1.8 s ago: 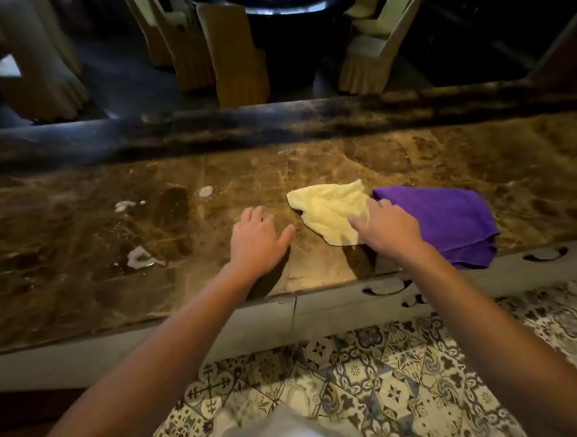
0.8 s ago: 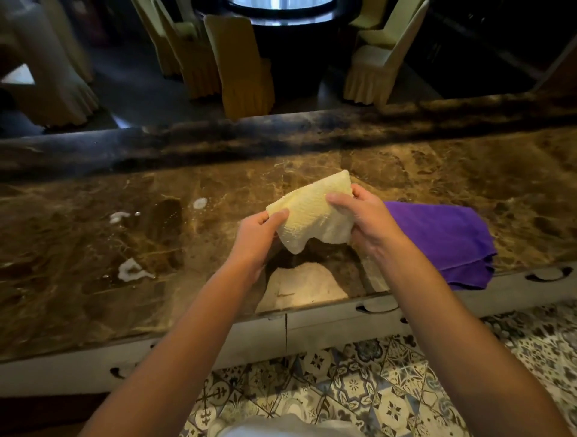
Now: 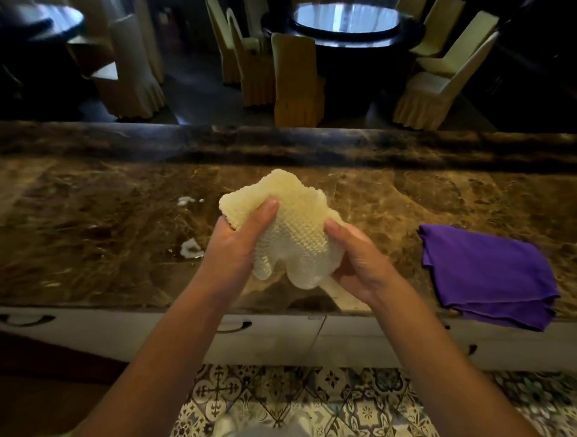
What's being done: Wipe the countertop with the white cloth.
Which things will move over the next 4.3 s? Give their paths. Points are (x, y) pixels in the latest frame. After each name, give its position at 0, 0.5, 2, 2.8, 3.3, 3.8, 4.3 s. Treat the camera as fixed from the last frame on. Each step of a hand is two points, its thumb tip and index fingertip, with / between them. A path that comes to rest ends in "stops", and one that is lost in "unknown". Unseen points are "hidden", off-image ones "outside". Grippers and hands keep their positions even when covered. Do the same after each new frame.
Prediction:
pale yellowish-white cloth: (287, 225) (167, 238) (274, 201) (252, 185) (271, 202) (266, 229) (222, 198)
left hand: (273, 202)/(274, 190) (124, 201)/(167, 213) (114, 220)/(105, 206) (115, 214)/(106, 200) stops
right hand: (319, 225)/(300, 216) (190, 208)/(184, 210) (267, 224)/(268, 208) (232, 189)/(243, 176) (250, 205)/(264, 190) (251, 234)/(259, 218) (201, 202)/(213, 188)

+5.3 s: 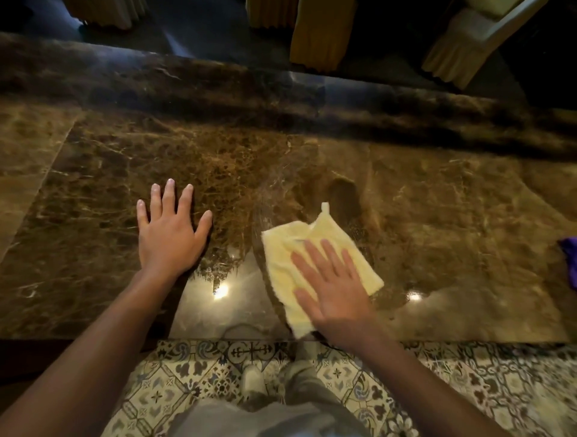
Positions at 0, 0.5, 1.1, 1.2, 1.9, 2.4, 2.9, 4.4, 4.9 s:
pale yellowish-white cloth: (314, 267) (366, 186) (365, 185) (334, 166) (341, 191) (270, 270) (258, 150) (366, 278) (315, 276)
left hand: (206, 210)/(185, 185) (205, 211)/(187, 185) (142, 228)/(126, 201) (143, 228)/(127, 202) (143, 228)/(127, 202) (145, 228)/(129, 202) (143, 228)/(126, 202) (152, 234)/(131, 209) (154, 237)/(132, 211)
right hand: (298, 286)/(297, 253) (341, 186)/(359, 168) (340, 185)/(357, 166) (308, 169)/(324, 150) (317, 199)/(328, 174) (248, 296)/(250, 256) (232, 159)/(246, 137) (360, 297)/(355, 270) (272, 309)/(302, 250)

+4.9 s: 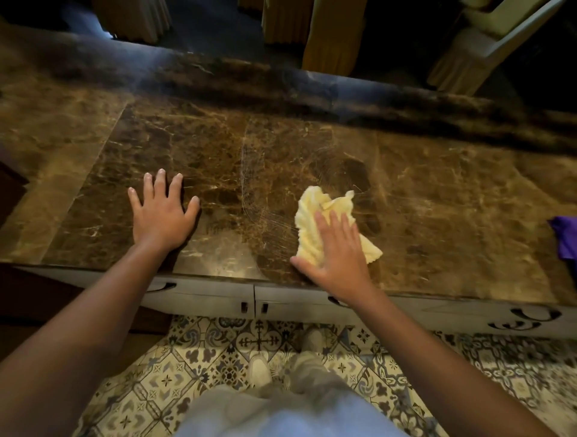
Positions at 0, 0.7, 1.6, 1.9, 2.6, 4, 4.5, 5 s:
pale yellowish-white cloth: (330, 230) (324, 248) (420, 255) (396, 196) (368, 219) (286, 192) (449, 251) (337, 231)
left hand: (193, 197)/(175, 176) (194, 196)/(175, 177) (204, 190)/(185, 169) (197, 189)/(173, 171) (198, 190)/(174, 172) (197, 189)/(174, 171) (211, 209)/(203, 189) (210, 210)/(202, 188)
right hand: (293, 255)/(319, 210) (320, 299)/(311, 269) (388, 238)/(406, 224) (366, 182)/(380, 171) (340, 221)/(341, 198) (257, 197)/(260, 173) (420, 239)/(427, 223) (308, 229)/(309, 206)

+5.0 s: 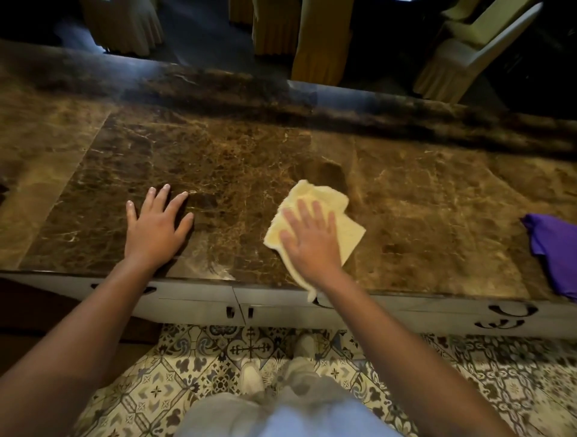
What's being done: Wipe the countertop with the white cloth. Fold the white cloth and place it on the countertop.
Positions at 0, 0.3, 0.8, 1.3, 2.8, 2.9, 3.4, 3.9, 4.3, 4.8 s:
pale yellowish-white cloth: (313, 232) (282, 255) (272, 255) (261, 278) outside outside (569, 261) (540, 241) (552, 252) (549, 253)
left hand: (189, 214)/(181, 193) (183, 234)/(174, 211) (212, 300)/(200, 285) (258, 276)/(270, 292) (492, 292)/(491, 292) (504, 285)/(499, 283) (488, 233)/(493, 238) (462, 232)/(462, 237) (459, 247)/(449, 262) (457, 250)/(447, 269)
right hand: (284, 230)/(286, 208) (269, 247)/(282, 223) (290, 240)/(309, 226) (285, 258)/(273, 265) (546, 312)/(556, 305) (560, 298)/(564, 294) (542, 253)/(521, 272) (513, 239)/(536, 260) (519, 245)/(539, 263) (525, 251)/(535, 267)

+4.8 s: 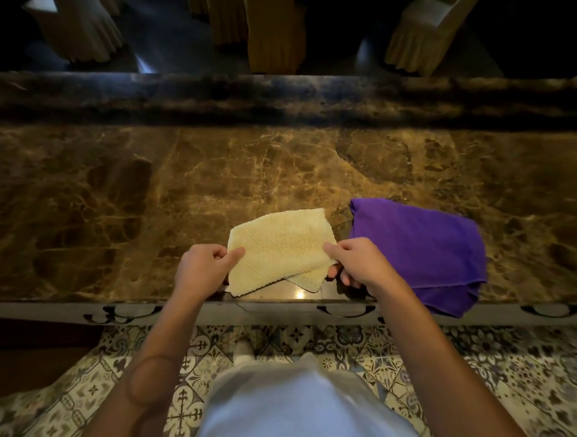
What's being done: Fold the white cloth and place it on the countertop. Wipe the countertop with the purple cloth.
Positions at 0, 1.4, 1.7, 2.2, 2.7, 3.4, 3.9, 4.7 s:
pale yellowish-white cloth: (281, 250) (305, 245) stops
purple cloth: (420, 254) (412, 254) (413, 235) (225, 268) (40, 292) (34, 229) (106, 207) (126, 143)
left hand: (242, 248)/(229, 271) (396, 228)/(382, 237) (371, 209)/(387, 215) (191, 237)/(203, 226) (25, 257)/(41, 243) outside/(25, 211) outside outside
right hand: (326, 243)/(334, 262) (432, 240)/(432, 242) (441, 227)/(435, 220) (282, 240)/(268, 235) (91, 269)/(114, 258) (87, 210)/(105, 205) (104, 256)/(120, 217) (103, 137)/(131, 123)

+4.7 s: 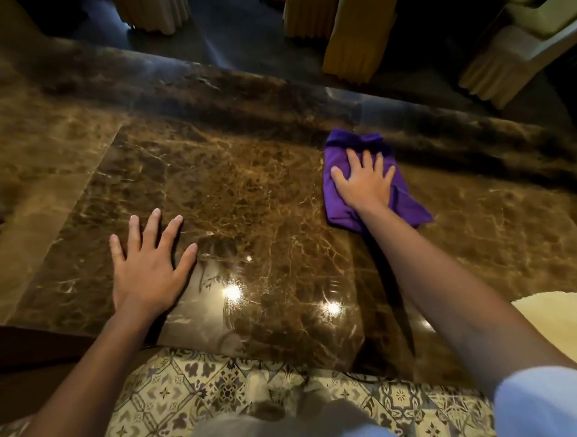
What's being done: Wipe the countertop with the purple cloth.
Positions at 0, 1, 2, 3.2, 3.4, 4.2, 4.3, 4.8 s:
purple cloth: (368, 182) (351, 184) (251, 210) (449, 269) (373, 214) (390, 194) (349, 198) (362, 322)
left hand: (191, 243)/(174, 217) (190, 245)/(175, 218) (119, 275)/(110, 244) (202, 270)/(191, 234) stops
right hand: (334, 168)/(351, 153) (321, 171)/(343, 158) (210, 211)/(219, 177) (414, 251)/(432, 232) (338, 202)/(354, 182) (358, 181)/(374, 165) (314, 194)/(324, 171) (323, 318)/(325, 280)

